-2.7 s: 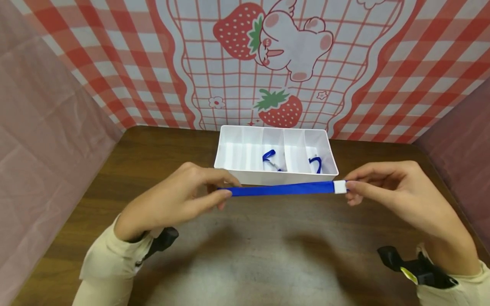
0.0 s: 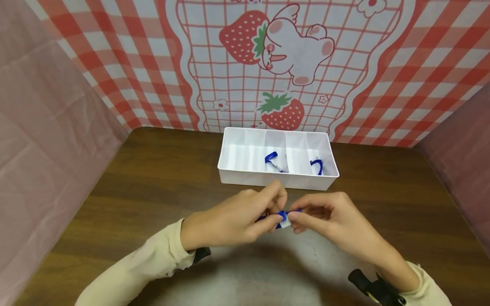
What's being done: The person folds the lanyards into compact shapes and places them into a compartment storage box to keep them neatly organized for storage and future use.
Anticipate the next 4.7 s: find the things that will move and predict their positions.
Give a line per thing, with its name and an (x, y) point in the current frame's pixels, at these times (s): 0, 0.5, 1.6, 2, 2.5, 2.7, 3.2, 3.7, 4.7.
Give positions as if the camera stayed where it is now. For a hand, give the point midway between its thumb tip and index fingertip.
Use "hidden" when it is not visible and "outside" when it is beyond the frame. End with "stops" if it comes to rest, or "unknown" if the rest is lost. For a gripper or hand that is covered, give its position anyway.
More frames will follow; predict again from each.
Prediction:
blue lanyard with white clasp: (283, 218) (281, 216) (283, 202) (277, 204) (275, 201) (278, 203) (278, 208) stops
left hand: (286, 212) (288, 211) (285, 201) (283, 206) (274, 204) (276, 205) (291, 204) (291, 210) (284, 217)
right hand: (295, 215) (291, 213) (290, 199) (298, 196) (302, 197) (300, 198) (297, 199) (297, 205) (298, 206)

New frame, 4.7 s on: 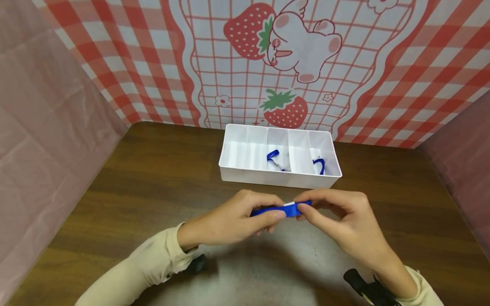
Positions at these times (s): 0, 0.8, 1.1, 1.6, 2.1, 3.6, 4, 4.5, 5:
left hand: (289, 218) (286, 207) (283, 209) (276, 224) (273, 232) (286, 209) (286, 204) (288, 206) (282, 211)
right hand: (303, 207) (308, 204) (311, 204) (310, 205) (307, 210) (292, 213) (287, 212) (291, 210) (294, 212)

